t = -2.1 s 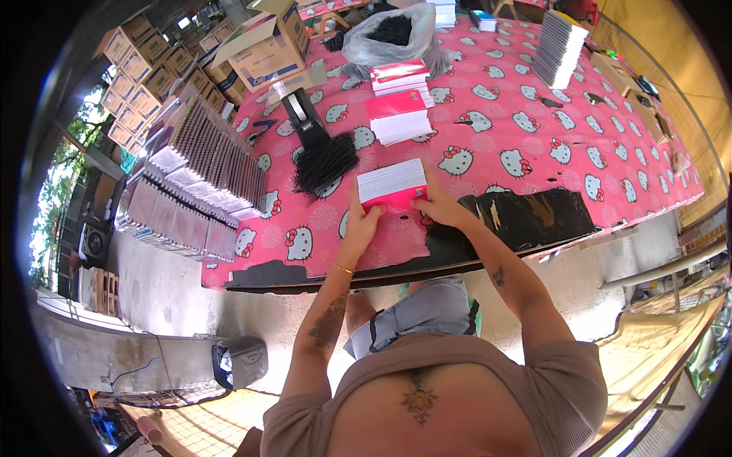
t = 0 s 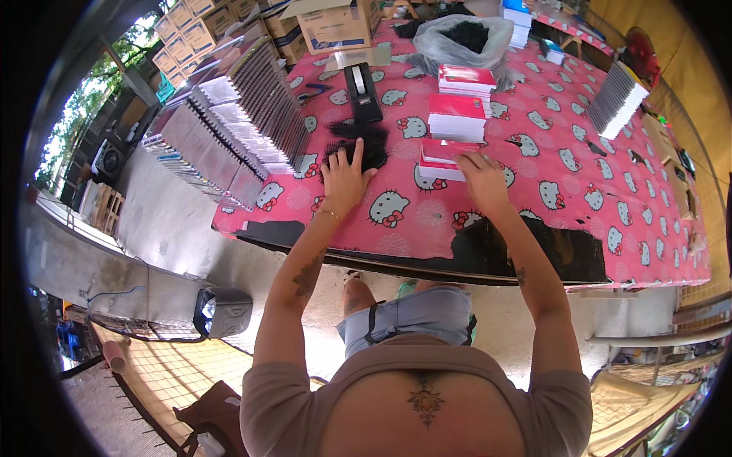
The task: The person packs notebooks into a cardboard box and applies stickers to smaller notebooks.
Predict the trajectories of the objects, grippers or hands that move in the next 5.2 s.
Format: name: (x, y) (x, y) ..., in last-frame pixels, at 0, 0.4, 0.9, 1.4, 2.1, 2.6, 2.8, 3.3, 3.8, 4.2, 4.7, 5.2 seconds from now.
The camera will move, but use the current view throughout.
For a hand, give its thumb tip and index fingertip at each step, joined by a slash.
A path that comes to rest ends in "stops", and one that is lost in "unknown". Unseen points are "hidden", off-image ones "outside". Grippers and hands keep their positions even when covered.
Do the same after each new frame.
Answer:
small pink notebook: (452, 149) (434, 222) (442, 230) (436, 231) (434, 235) (425, 230) (426, 230) (425, 234) (419, 234) stops
black spiral coil: hidden hidden hidden (374, 186) (367, 203) (367, 228) (367, 226) (366, 222) (367, 218) (381, 208) (384, 217) (388, 216)
left hand: (381, 171)/(366, 138) (369, 143)/(350, 122) (363, 180)/(359, 161) (385, 192)/(387, 179) (379, 205)/(384, 195) (381, 228)/(382, 218) (381, 228)/(380, 218) (392, 234)/(391, 218) (410, 247)/(385, 207) (421, 250)/(397, 208) (410, 235)/(406, 203) (433, 268)/(418, 223)
right hand: (467, 172)/(458, 158) (453, 221)/(444, 207) (451, 232)/(453, 219) (445, 238)/(446, 229) (442, 241)/(440, 230) (434, 236)/(433, 226) (434, 236)/(433, 226) (433, 240)/(432, 230) (424, 235)/(424, 227) (426, 234)/(424, 225) stops

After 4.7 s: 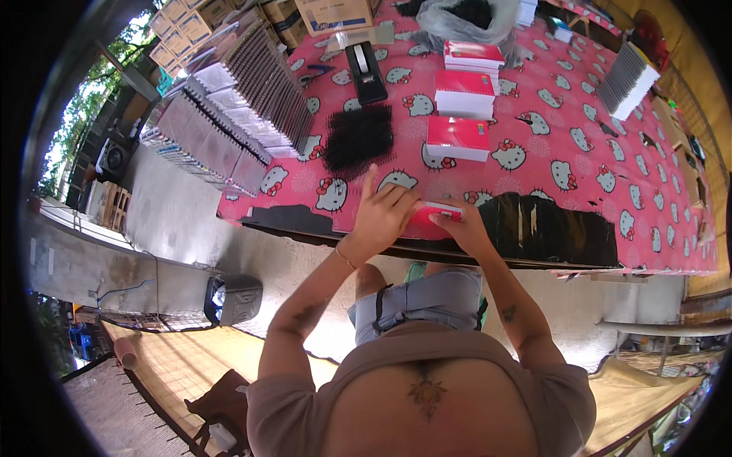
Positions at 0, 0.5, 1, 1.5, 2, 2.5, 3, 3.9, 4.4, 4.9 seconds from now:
small pink notebook: (429, 216) (427, 211) (419, 211) (423, 216) (425, 222) (509, 186) (554, 177) stops
small pink notebook: hidden hidden hidden hidden hidden hidden (457, 133) (446, 204) (441, 206) (438, 208)
black spiral coil: (391, 198) (395, 197) (399, 202) (405, 204) (408, 206) (536, 188) (568, 179) stops
black spiral coil: hidden hidden hidden hidden hidden hidden hidden hidden (380, 143) (378, 197)
left hand: (418, 216)/(414, 183) (443, 249)/(426, 204) (447, 241)/(430, 195) (438, 224)/(437, 205) (435, 215)/(436, 208) (484, 165)/(487, 147) (455, 152)/(458, 140) (392, 137)/(387, 125) (392, 144)/(395, 135) (392, 195)/(392, 183)
right hand: (432, 215)/(430, 205) (432, 220)/(428, 204) (434, 221)/(427, 205) (428, 224)/(426, 206) (457, 219)/(454, 211) (519, 188)/(533, 170) (482, 180)/(503, 145) (449, 210)/(451, 199) (448, 212)/(448, 199) (444, 215)/(440, 201)

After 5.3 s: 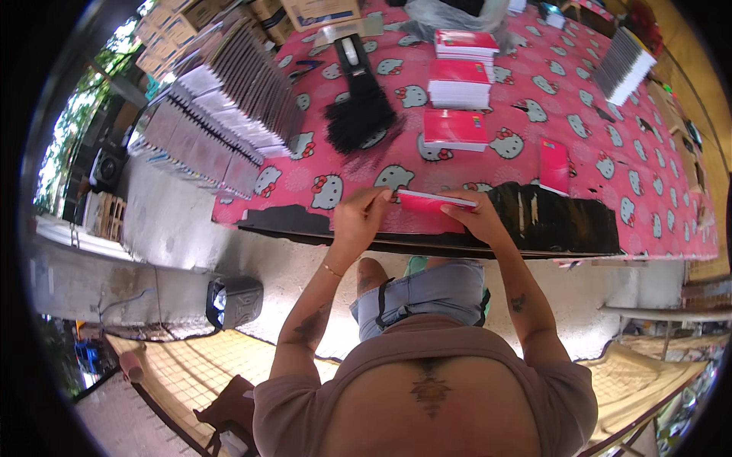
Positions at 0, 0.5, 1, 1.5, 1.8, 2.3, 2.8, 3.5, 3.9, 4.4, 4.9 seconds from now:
small pink notebook: (436, 203) (433, 212) (436, 212) (433, 211) (428, 213) (427, 213) (415, 206) (429, 215) (457, 208) (549, 160) (547, 163)
small pink notebook: hidden hidden hidden hidden hidden hidden hidden hidden hidden (465, 123) (450, 198)
black spiral coil: (375, 200) (377, 194) (380, 196) (378, 196) (374, 203) (382, 208) (398, 202) (410, 198) (440, 190) (534, 158) (530, 159)
left hand: (388, 197)/(387, 188) (408, 202)/(404, 188) (408, 211)/(404, 193) (421, 224)/(394, 185) (426, 225)/(403, 182) (435, 237)/(422, 193) (446, 243)/(440, 201) (442, 208)/(444, 199) (464, 198)/(470, 183) (454, 154)/(463, 136) (389, 143)/(383, 135)
right hand: (444, 210)/(439, 195) (441, 215)/(435, 202) (444, 216)/(439, 202) (441, 215)/(436, 201) (437, 214)/(431, 200) (434, 219)/(425, 203) (432, 218)/(425, 199) (461, 209)/(456, 203) (473, 201)/(474, 192) (533, 183)/(548, 153) (462, 202)/(467, 191)

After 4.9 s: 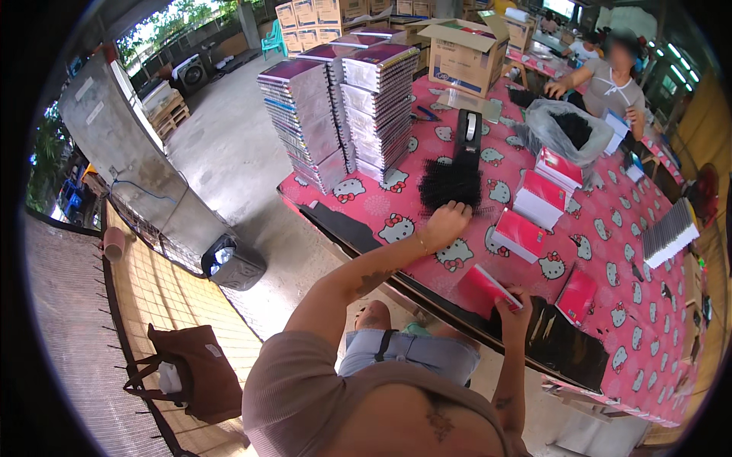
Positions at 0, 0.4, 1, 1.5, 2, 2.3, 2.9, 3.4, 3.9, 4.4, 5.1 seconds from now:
small pink notebook: (492, 289) (492, 288) (481, 287) (483, 288) (481, 291) (481, 290) (483, 292) (487, 287) (492, 292) (483, 290) (477, 289)
black spiral coil: (460, 214) (457, 242) (443, 256) (437, 258) (443, 257) (446, 252) (448, 258) (471, 248) (470, 255) (471, 267) (468, 276)
left hand: (467, 220)/(465, 212) (470, 246)/(469, 242) (455, 264)/(461, 253) (446, 261)/(442, 259) (460, 269)/(460, 264) (462, 266)/(457, 263) (463, 266)/(464, 264) (464, 305)/(472, 266) (471, 305)/(483, 263) (480, 313)/(489, 269) (480, 317)/(491, 277)
right hand: (500, 296)/(507, 290) (498, 297)/(501, 286) (485, 296)/(489, 283) (485, 296)/(488, 284) (483, 299)/(484, 288) (483, 299)/(485, 288) (484, 298)/(484, 284) (490, 295)/(492, 281) (490, 297)/(490, 283) (483, 296)/(484, 283) (474, 298)/(476, 280)

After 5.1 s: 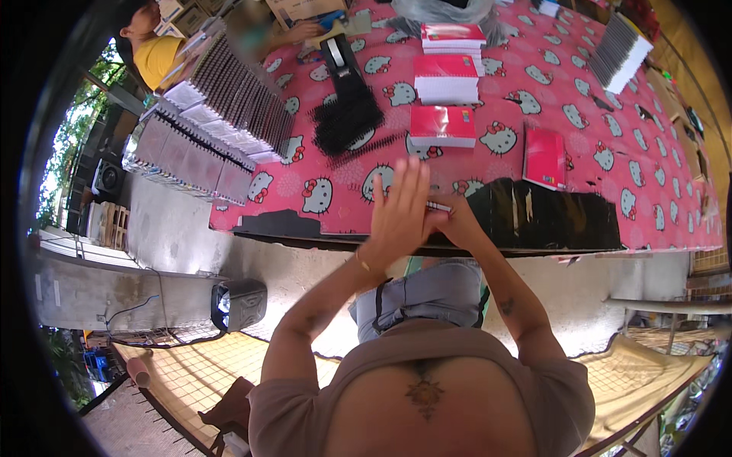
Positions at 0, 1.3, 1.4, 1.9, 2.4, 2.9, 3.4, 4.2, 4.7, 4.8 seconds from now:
small pink notebook: (421, 207) (422, 220) (423, 220) (438, 207) (544, 156) stops
small pink notebook: hidden hidden hidden hidden (443, 114) (451, 203) stops
black spiral coil: (403, 200) (409, 209) (410, 209) (421, 193) (524, 148) stops
left hand: (443, 232)/(428, 187) (434, 223)/(432, 209) (433, 223)/(431, 209) (444, 207)/(447, 193) (431, 139)/(438, 128) (407, 141)/(406, 129) (434, 135)/(439, 127) (425, 186)/(420, 156) (368, 136)/(361, 109) (368, 138)/(361, 114)
right hand: (425, 216)/(417, 197) (445, 215)/(445, 209) (445, 215)/(445, 210) (456, 200)/(466, 183) (550, 160)/(572, 138) (458, 207)/(462, 196) (453, 213)/(458, 203) (453, 212)/(457, 199) stops

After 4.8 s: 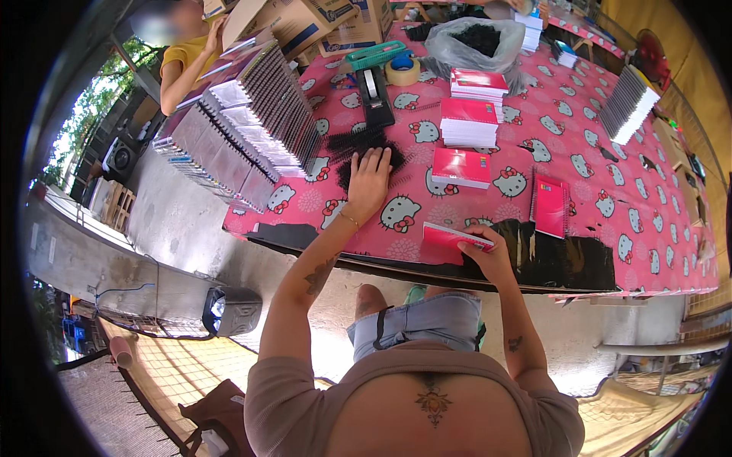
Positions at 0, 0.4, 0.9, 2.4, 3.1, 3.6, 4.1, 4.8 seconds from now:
black spiral coil: hidden hidden (413, 212) (425, 220) (429, 220) (430, 230) (435, 231) (440, 235)
left hand: (390, 169)/(387, 146) (382, 166)/(382, 156) (409, 226)/(411, 214) (451, 263)/(437, 220) (458, 266)/(445, 219) (460, 266)/(445, 218) (466, 274)/(457, 226) (469, 251)/(470, 240)
right hand: (460, 246)/(464, 234) (451, 244)/(450, 231) (451, 244)/(448, 229) (459, 248)/(458, 233) (455, 245)/(452, 231) (453, 252)/(448, 236) (451, 253)/(447, 232) (478, 252)/(475, 239)

